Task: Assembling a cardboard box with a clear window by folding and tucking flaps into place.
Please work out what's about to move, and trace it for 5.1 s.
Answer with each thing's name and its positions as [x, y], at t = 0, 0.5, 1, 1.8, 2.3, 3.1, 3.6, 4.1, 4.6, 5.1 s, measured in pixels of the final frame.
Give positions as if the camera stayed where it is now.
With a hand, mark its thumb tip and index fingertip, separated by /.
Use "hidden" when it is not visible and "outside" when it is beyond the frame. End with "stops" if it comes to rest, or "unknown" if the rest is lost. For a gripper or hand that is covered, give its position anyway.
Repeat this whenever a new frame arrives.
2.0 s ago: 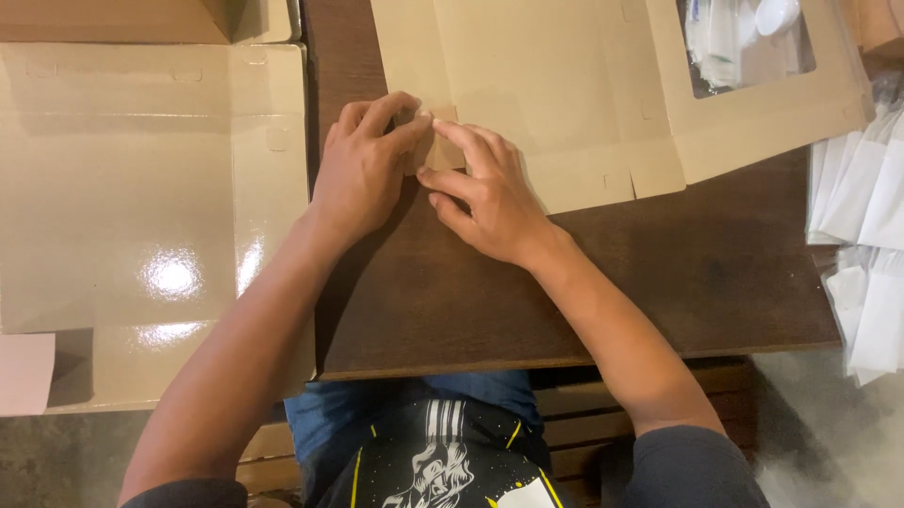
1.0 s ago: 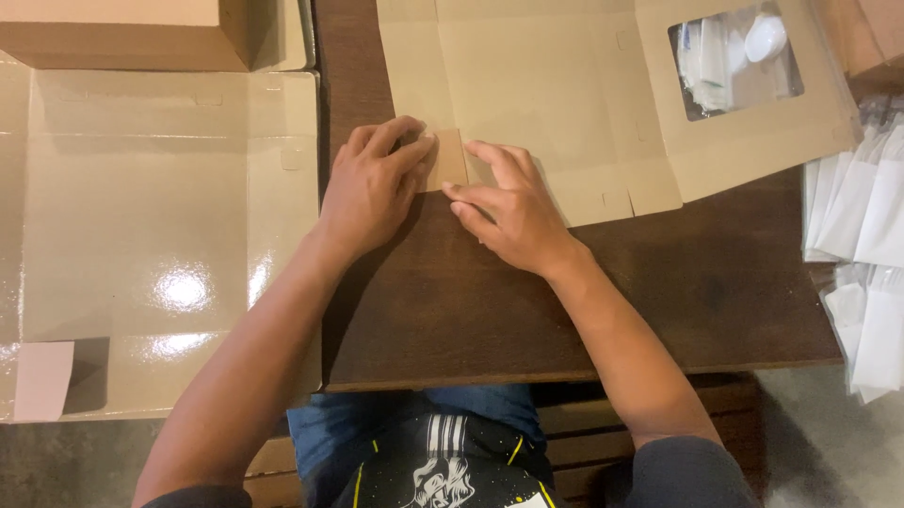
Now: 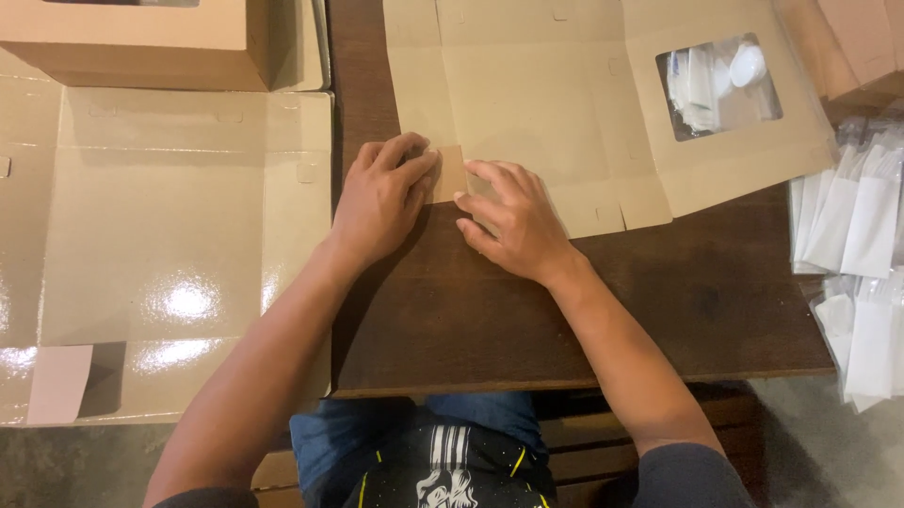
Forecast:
left hand: [425, 179]/[435, 162] [422, 181]/[434, 164] [410, 187]/[435, 164] [406, 179]/[434, 163] [404, 179]/[434, 162] [407, 186]/[434, 162] [402, 187]/[433, 161] [402, 190]/[433, 162] [408, 184]/[434, 159] [412, 181]/[436, 159]
right hand: [459, 221]/[459, 206] [441, 227]/[435, 210] [430, 235]/[419, 213] [463, 213]/[460, 210] [451, 218]/[460, 209] [426, 240]/[418, 212] [429, 234]/[420, 215] [425, 247]/[416, 216] [428, 242]/[422, 212] [434, 238]/[425, 209]

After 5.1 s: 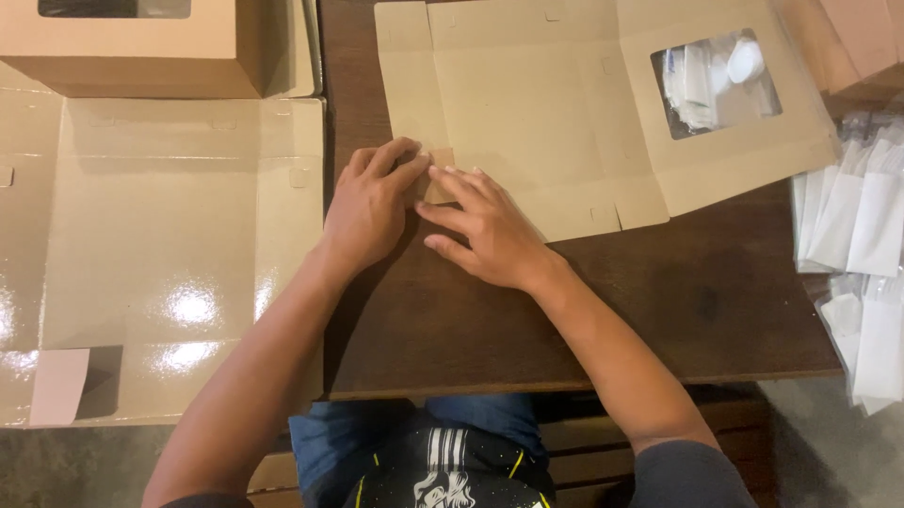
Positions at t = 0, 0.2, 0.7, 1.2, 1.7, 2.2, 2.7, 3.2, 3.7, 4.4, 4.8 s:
flat cardboard box with clear window: [586, 113] [587, 114] [589, 115] [590, 114] [560, 116] [528, 138] [510, 140] [505, 112] [514, 108] stops
left hand: [403, 185]/[426, 162] [399, 186]/[426, 164] [414, 181]/[400, 144] [419, 186]/[402, 133] [396, 189]/[420, 138] [344, 187]/[363, 179] [310, 204]/[321, 199] [343, 209]/[339, 182] [401, 265]/[381, 209] [388, 215]/[380, 215] [379, 203]/[379, 203]
right hand: [424, 241]/[416, 212] [444, 227]/[440, 212] [459, 211]/[460, 208] [457, 211]/[463, 204] [451, 215]/[444, 204] [461, 224]/[453, 207] [463, 285]/[458, 203] [491, 250]/[491, 178] [514, 231]/[512, 171] [531, 227]/[524, 190] [523, 187]/[512, 173]

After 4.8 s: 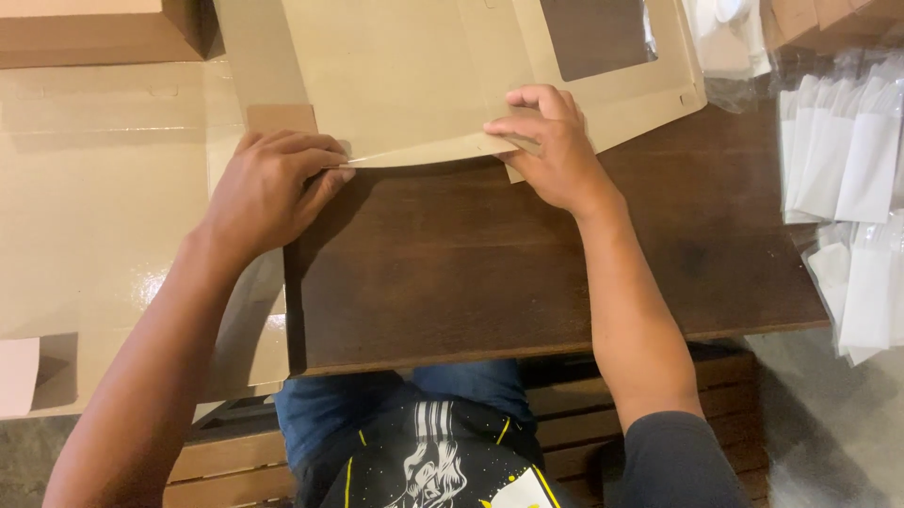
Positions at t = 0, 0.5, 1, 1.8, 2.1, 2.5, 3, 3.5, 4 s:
flat cardboard box with clear window: [484, 51] [481, 51] [479, 50] [480, 49] [479, 48] [470, 45] [460, 46] [465, 46] [472, 47]
left hand: [343, 169]/[345, 171] [342, 138]/[307, 152] [341, 138]/[309, 153] [352, 136]/[369, 137] [347, 125]/[374, 125] [352, 120]/[367, 114] [341, 119]/[365, 119] [338, 121]/[367, 119] [348, 115]/[367, 118]
right hand: [500, 148]/[487, 132] [487, 120]/[498, 125] [478, 120]/[505, 124] [481, 124]/[473, 101] [467, 143]/[460, 123] [409, 167]/[406, 145] [350, 187]/[344, 160] [344, 188]/[334, 167] [435, 170]/[427, 144]

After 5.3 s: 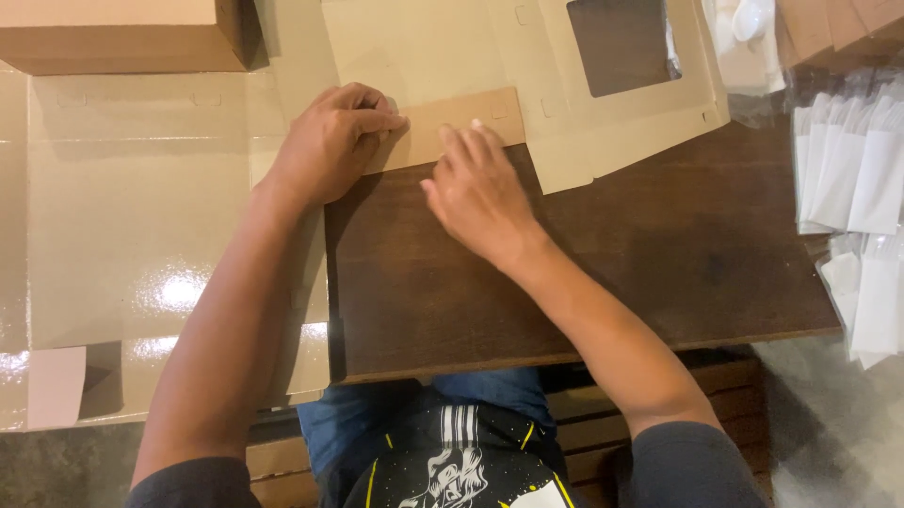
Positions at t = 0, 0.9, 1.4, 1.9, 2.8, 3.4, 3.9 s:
left hand: [383, 123]/[403, 126] [386, 121]/[399, 129] [386, 131]/[404, 130] [382, 131]/[401, 131] [381, 123]/[400, 130] [383, 126]/[400, 128] [375, 113]/[375, 108]
right hand: [422, 191]/[443, 174] [391, 197]/[373, 182] [474, 178]/[457, 164] [539, 165]/[528, 151] [378, 196]/[396, 179] [407, 189]/[408, 170] [525, 157]/[514, 142]

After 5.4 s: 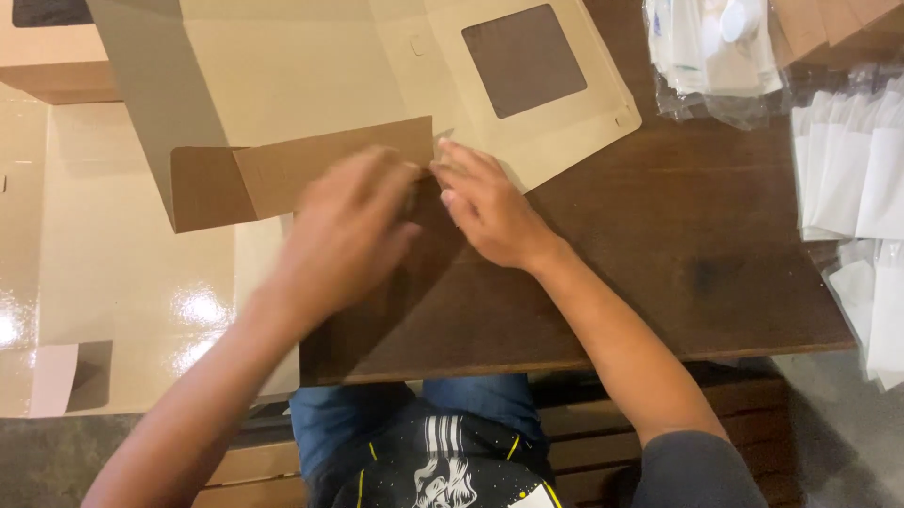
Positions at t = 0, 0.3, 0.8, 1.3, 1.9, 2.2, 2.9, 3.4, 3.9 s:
flat cardboard box with clear window: [410, 92] [412, 98] [412, 96] [409, 103] [430, 109] stops
left hand: [405, 225]/[413, 171] [467, 241]/[442, 158] [463, 209]/[445, 165] [449, 190]/[434, 183] [450, 176]/[432, 163] [447, 177]/[438, 157] [449, 181]/[443, 163] [440, 173]/[443, 162] [439, 175]/[442, 160]
right hand: [449, 193]/[432, 168] [518, 129]/[487, 119] [532, 159]/[502, 131] [484, 174]/[485, 170] [483, 170]/[509, 179] [479, 169]/[506, 176] [493, 186]/[492, 180] [468, 213]/[460, 200] [460, 213]/[459, 203]

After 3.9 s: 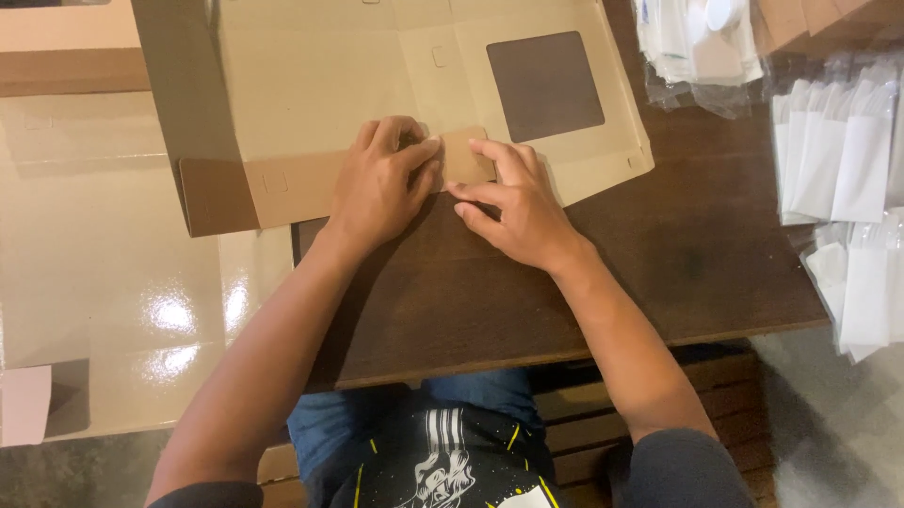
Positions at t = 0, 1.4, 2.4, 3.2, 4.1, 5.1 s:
left hand: [434, 168]/[436, 152] [434, 168]/[437, 151] [434, 171]/[436, 151] [434, 171]/[436, 151] [432, 162]/[446, 155] [188, 180]/[171, 189]
right hand: [457, 207]/[456, 196] [471, 194]/[475, 182] [480, 197]/[484, 189] [461, 207]/[466, 189] [479, 190]/[485, 182] [489, 195]/[486, 188]

